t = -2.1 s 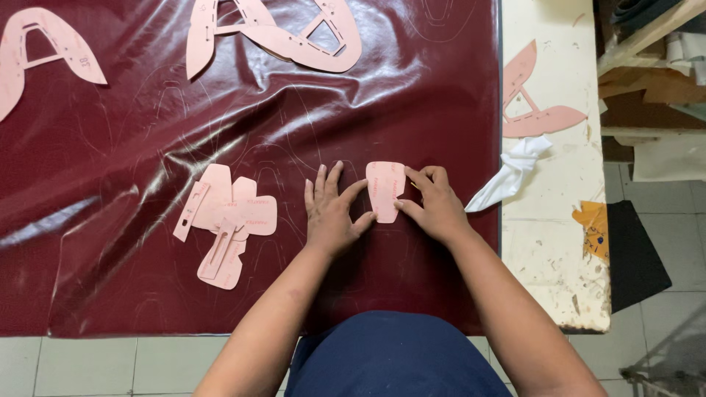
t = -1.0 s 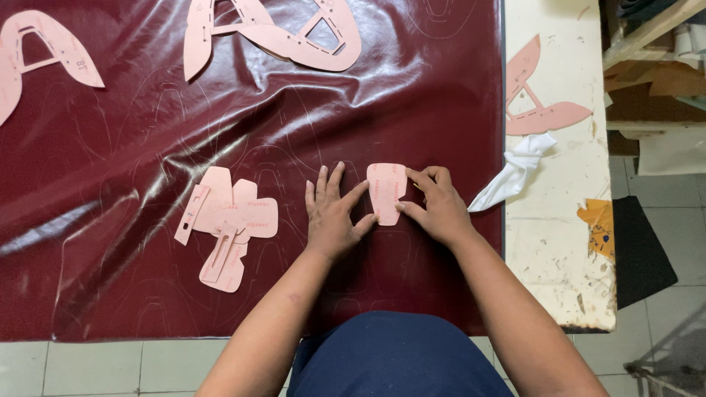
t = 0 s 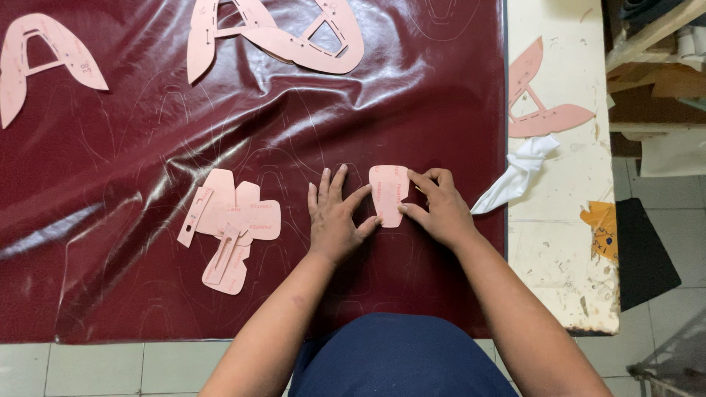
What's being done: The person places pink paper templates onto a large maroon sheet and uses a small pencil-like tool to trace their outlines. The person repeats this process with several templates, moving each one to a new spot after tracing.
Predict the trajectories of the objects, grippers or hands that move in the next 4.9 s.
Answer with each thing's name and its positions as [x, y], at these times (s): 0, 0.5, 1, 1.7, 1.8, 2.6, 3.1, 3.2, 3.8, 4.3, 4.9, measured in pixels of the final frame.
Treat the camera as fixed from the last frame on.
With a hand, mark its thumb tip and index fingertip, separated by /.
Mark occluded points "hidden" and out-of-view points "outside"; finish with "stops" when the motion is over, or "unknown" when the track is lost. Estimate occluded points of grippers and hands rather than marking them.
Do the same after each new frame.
small pink notched template: [388, 195] [358, 195] [344, 162] [331, 131] [327, 129] [241, 179] [234, 191] [237, 187] [275, 204] [304, 217] [326, 252]
thin pencil-like tracing tool: hidden hidden hidden [297, 134] [293, 129] [187, 142] [177, 156] [185, 151] [287, 192] [312, 235] [337, 295]
left hand: [385, 217]/[372, 181] [355, 217]/[344, 182] [366, 203]/[361, 175] [359, 222]/[347, 211] [354, 219]/[344, 211] [266, 213]/[264, 189] [254, 228]/[250, 200] [251, 230]/[250, 205] [276, 242]/[279, 222] [299, 250]/[305, 239] [306, 283]/[320, 262]
right hand: [388, 203]/[399, 160] [355, 201]/[368, 160] [339, 131]/[341, 129] [286, 138]/[298, 143] [278, 139]/[289, 142] [158, 139]/[168, 139] [148, 150]/[159, 150] [161, 147]/[172, 147] [273, 188]/[276, 188] [303, 235]/[304, 229] [332, 299]/[334, 293]

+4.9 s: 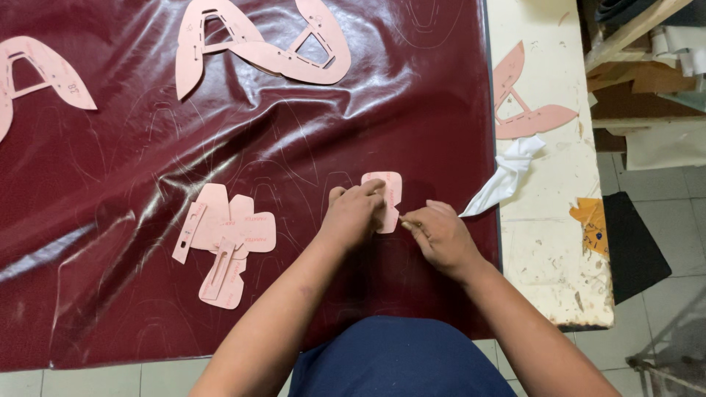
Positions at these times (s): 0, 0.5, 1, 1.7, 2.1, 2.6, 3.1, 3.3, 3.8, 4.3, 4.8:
small pink notched template: [387, 198] [391, 195] [404, 193] [400, 203] [446, 192] [437, 187] [434, 183] [435, 183] [438, 187] [436, 186] [440, 213]
thin pencil-like tracing tool: [408, 222] [401, 232] [396, 227] [529, 205] hidden hidden hidden hidden hidden hidden hidden
white cloth rag: [506, 174] [506, 174] [506, 174] [547, 160] [568, 155] stops
left hand: [373, 225]/[383, 207] [373, 214]/[384, 206] [386, 220]/[394, 209] [387, 188]/[392, 162] [439, 238]/[439, 209] [413, 214]/[414, 188] [414, 213]/[412, 187] [414, 213]/[412, 189] [416, 216]/[414, 192] [414, 215]/[413, 191] [429, 240]/[427, 232]
right hand: [405, 224]/[404, 221] [397, 237]/[396, 232] [396, 231]/[395, 225] [524, 209]/[521, 192] [470, 209]/[471, 190] [454, 215]/[456, 185] [456, 210]/[455, 181] [457, 211]/[456, 183] [459, 214]/[458, 187] [457, 213]/[456, 187] [518, 207]/[507, 200]

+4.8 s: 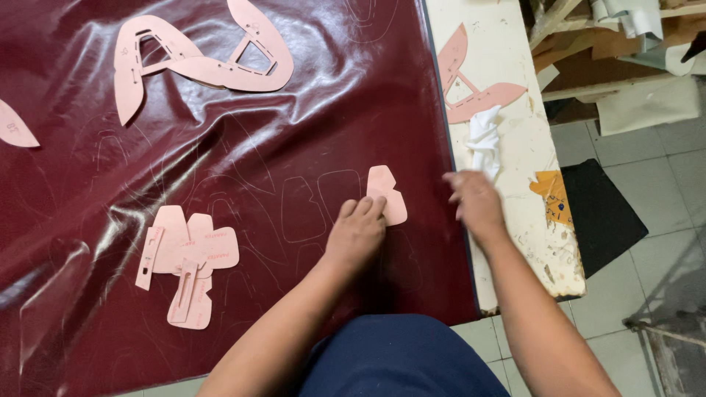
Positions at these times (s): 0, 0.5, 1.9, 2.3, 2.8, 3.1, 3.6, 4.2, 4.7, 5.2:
small pink notched template: [386, 195] [381, 191] [383, 193] [385, 194] [381, 192] [382, 193] [382, 196] [379, 186] [372, 199] [412, 184]
thin pencil-like tracing tool: hidden [384, 198] [388, 165] [404, 177] [398, 190] [407, 193] [406, 220] [367, 215] [408, 213] [449, 196]
left hand: [379, 221]/[378, 214] [408, 246]/[400, 221] [388, 229]/[389, 219] [385, 227]/[390, 213] [376, 222]/[380, 215] [374, 216]/[379, 206] [367, 214]/[376, 210] [361, 212]/[373, 205] [367, 202]/[352, 191] [388, 202]/[388, 168]
right hand: [451, 179]/[443, 175] [382, 205]/[383, 208] [385, 166]/[386, 166] [400, 179]/[401, 179] [393, 192]/[394, 190] [403, 195]/[403, 192] [403, 224]/[405, 221] [369, 217]/[369, 214] [399, 215]/[394, 206] [423, 201]/[427, 198]

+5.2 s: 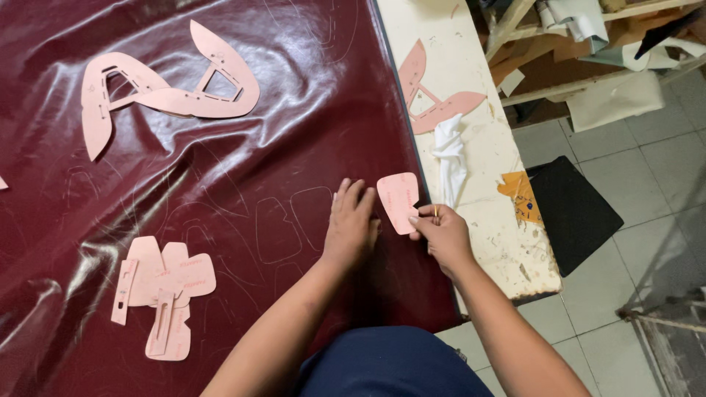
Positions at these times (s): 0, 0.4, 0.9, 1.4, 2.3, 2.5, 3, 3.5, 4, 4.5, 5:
small pink notched template: [399, 202] [391, 201] stops
thin pencil-like tracing tool: [436, 212] [424, 221] [420, 226] stops
left hand: [376, 220]/[375, 188] [387, 229]/[366, 188] [386, 230]/[359, 189] [387, 229]/[365, 192] [382, 227]/[360, 192] [373, 226]/[358, 196] [385, 231]/[367, 195] [385, 230]/[366, 195] [384, 230]/[360, 205] [384, 230]/[362, 206] [364, 224]/[371, 198]
right hand: [410, 218]/[415, 214] [409, 218]/[412, 210] [405, 230]/[409, 209] stops

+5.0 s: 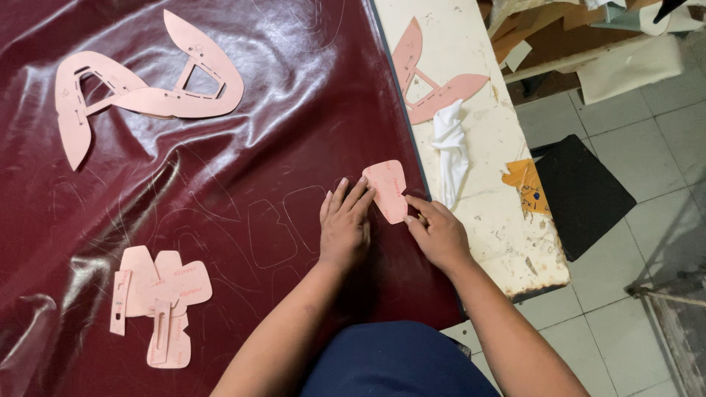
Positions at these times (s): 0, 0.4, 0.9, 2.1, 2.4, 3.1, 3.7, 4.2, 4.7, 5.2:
small pink notched template: [387, 190] [387, 192] [385, 192] [386, 193] [386, 195] [380, 205] [383, 212] [385, 210] [388, 207] [386, 202]
thin pencil-like tracing tool: [424, 219] [422, 220] [421, 221] [429, 215] [446, 211] [398, 213] hidden hidden hidden [400, 172]
left hand: [365, 216]/[371, 187] [387, 221]/[372, 191] [386, 224]/[372, 193] [386, 223]/[372, 194] [386, 224]/[373, 196] [383, 237]/[364, 205] [385, 245]/[366, 212] [387, 242]/[364, 219] [391, 241]/[385, 227] [415, 245]/[398, 221]
right hand: [408, 221]/[408, 199] [405, 222]/[406, 201] [405, 222]/[406, 201] [413, 217]/[415, 197] [436, 210]/[435, 197] [400, 233]/[395, 216] [403, 223]/[405, 200] [405, 225]/[405, 201] [407, 222]/[407, 198] [409, 179]/[401, 175]

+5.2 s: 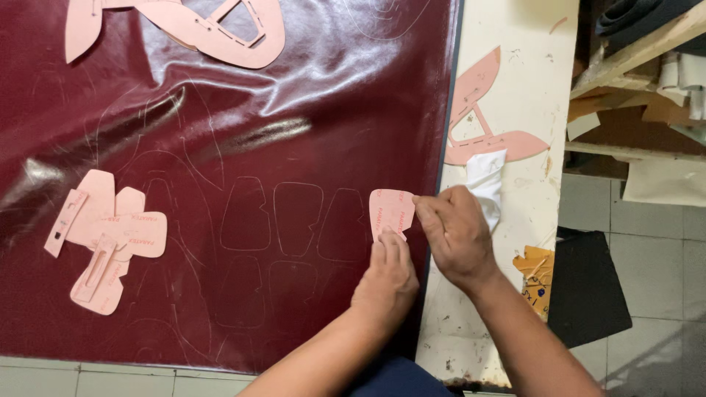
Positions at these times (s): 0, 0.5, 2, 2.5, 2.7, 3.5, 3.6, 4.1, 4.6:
small pink notched template: [390, 217] [387, 203] [388, 217] [389, 218] [390, 218] [391, 220] [392, 220] [392, 219] [389, 213]
thin pencil-like tracing tool: [417, 198] [371, 228] [422, 209] [419, 230] [418, 231] [411, 252] [407, 262] [388, 269] [385, 230]
left hand: [401, 270]/[395, 240] [409, 282]/[408, 256] [386, 250]/[390, 238] [388, 248]/[389, 239] [389, 247]/[388, 238] [374, 238]/[384, 222] [374, 238]/[382, 225] [369, 233]/[386, 224] [368, 227]/[383, 223]
right hand: [423, 210]/[416, 201] [368, 239]/[372, 236] [422, 213]/[424, 209] [418, 235]/[419, 228] [418, 235]/[419, 228] [411, 259]/[412, 255] [406, 267]/[407, 262] [385, 271]/[386, 265] [392, 232]/[387, 227]

